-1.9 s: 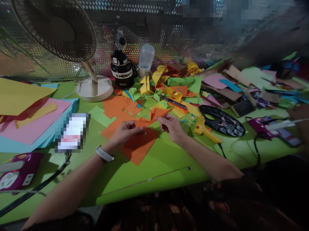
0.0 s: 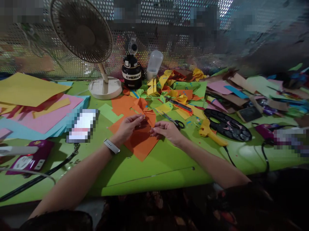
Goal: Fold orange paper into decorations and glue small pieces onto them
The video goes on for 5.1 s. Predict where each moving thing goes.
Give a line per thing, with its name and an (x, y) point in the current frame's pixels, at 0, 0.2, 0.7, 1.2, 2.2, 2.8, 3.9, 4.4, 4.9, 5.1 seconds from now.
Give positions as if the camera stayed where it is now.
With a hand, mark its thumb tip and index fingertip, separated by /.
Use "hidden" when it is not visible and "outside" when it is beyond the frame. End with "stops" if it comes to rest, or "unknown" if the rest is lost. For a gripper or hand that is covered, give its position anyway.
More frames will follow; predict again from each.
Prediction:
folded orange paper piece: (144, 117) (144, 118) (148, 122) (149, 123) (150, 120) stops
left hand: (144, 117)/(144, 118) (144, 117)/(142, 119) (147, 122)/(144, 125) (148, 124)/(146, 126) (148, 121)/(149, 124) (150, 122)/(152, 125) (151, 127)/(150, 128) (152, 124)/(148, 127) stops
right hand: (152, 129)/(153, 128) (152, 130)/(152, 129) (153, 137)/(145, 134) (153, 136)/(148, 135) (153, 127)/(155, 130) (152, 127)/(155, 131) (153, 129)/(156, 133) (156, 124)/(157, 128) (151, 127)/(153, 131) (151, 126)/(154, 131)

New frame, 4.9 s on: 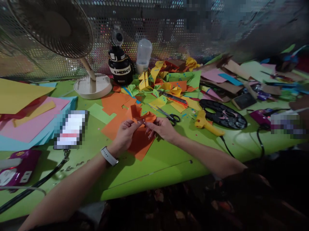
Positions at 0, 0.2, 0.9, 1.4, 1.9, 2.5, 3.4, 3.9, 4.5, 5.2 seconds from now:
folded orange paper piece: (142, 117) (142, 116) (142, 117) (141, 116) (148, 129) (145, 127) (144, 130) (144, 130) (146, 129) (148, 127)
left hand: (144, 122)/(142, 124) (143, 120)/(141, 122) (143, 121)/(141, 123) (143, 121)/(142, 122) (144, 125)/(146, 123) (148, 128)/(148, 123) (151, 130)/(151, 125) (151, 132)/(151, 128) (151, 132)/(150, 127) (149, 128)/(147, 121)
right hand: (143, 124)/(147, 128) (144, 124)/(148, 128) (148, 122)/(148, 130) (147, 120)/(150, 127) (153, 128)/(162, 130) (152, 123)/(152, 123) (152, 123)/(148, 124) (152, 126)/(147, 124) (153, 123)/(152, 125) (152, 118)/(158, 126)

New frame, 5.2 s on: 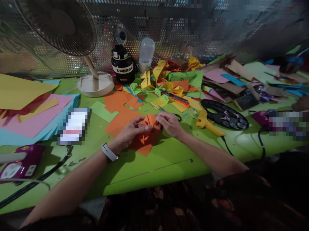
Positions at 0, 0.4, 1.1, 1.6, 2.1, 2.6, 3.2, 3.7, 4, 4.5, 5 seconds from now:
folded orange paper piece: (149, 126) (152, 116) (150, 112) (142, 118) (152, 138) (153, 120) (156, 110) (150, 109) (151, 114) (151, 120) (148, 119)
left hand: (150, 126)/(149, 120) (147, 123)/(146, 121) (142, 116)/(144, 119) (142, 121)/(138, 122) (146, 133)/(139, 133) (147, 121)/(147, 119) (148, 122)/(147, 108) (144, 117)/(141, 115) (142, 121)/(141, 118) (140, 125)/(142, 124) (137, 119)/(138, 121)
right hand: (154, 117)/(159, 125) (160, 109)/(162, 117) (158, 110)/(155, 110) (156, 120)/(148, 110) (149, 137)/(149, 134) (151, 119)/(152, 114) (160, 107)/(161, 104) (161, 109)/(161, 108) (200, 122)/(198, 112) (208, 129)/(208, 120) unknown

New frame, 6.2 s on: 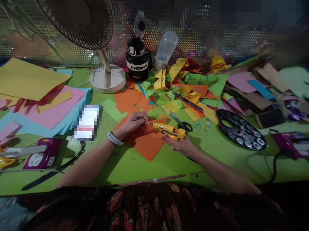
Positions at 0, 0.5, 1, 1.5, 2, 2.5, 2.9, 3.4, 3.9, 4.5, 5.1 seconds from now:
yellow hot glue gun: (169, 131) (170, 130) (169, 130) (169, 130) (169, 131) (169, 131) (169, 131) (169, 132) (168, 132) (225, 133) (219, 131)
left hand: (145, 121)/(146, 124) (146, 121)/(147, 124) (146, 122)/(148, 125) (146, 122)/(147, 125) (146, 122)/(147, 125) (145, 122)/(147, 125) (145, 122)/(147, 125) (145, 122)/(147, 125) (146, 121)/(147, 125) (147, 122)/(148, 125) (145, 119)/(152, 120)

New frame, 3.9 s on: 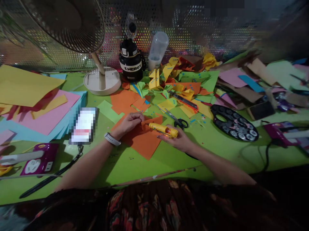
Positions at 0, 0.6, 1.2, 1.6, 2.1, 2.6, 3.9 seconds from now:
yellow hot glue gun: (164, 130) (219, 127) (213, 125) (223, 130) stops
long blue paper strip: (138, 90) (138, 90) (138, 90) (138, 90) (138, 90) (148, 95) (128, 102)
left hand: (143, 121)/(143, 125) (143, 121)/(144, 124) (141, 119)/(148, 119) (131, 109)/(135, 106) (132, 111)/(135, 109) (136, 110)/(137, 108) (132, 102)/(131, 102)
right hand: (159, 137)/(162, 134) (215, 131)/(223, 124) (204, 125)/(203, 119) (172, 115)/(171, 113) (151, 104)/(153, 102) (150, 99)/(155, 100) (199, 118)/(195, 114)

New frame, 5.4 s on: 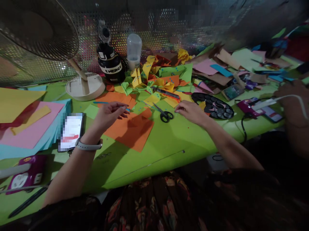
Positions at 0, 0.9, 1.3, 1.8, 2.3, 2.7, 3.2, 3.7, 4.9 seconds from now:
small blue paper piece: hidden (177, 110) (157, 121) (145, 126) (146, 128) (147, 130) (140, 127) (136, 126) (129, 127)
black-handled scissors: (164, 114) (164, 114) (164, 114) (164, 114) (164, 114) (164, 114) (163, 113) (163, 124) (145, 134)
left hand: (129, 108)/(129, 108) (148, 129)/(149, 128) (152, 128)/(152, 128) (145, 128)/(146, 131) (146, 131)/(146, 135) (146, 132)/(145, 135) (141, 128)/(141, 132) (135, 128)/(134, 131) (128, 129)/(127, 131)
right hand: (176, 110)/(174, 111) (181, 109)/(178, 110) (164, 118)/(161, 121) (147, 125)/(147, 124) (149, 128)/(150, 130) (153, 125)/(154, 127) (169, 119)/(171, 117) (163, 128)/(168, 128) (144, 143)/(152, 140)

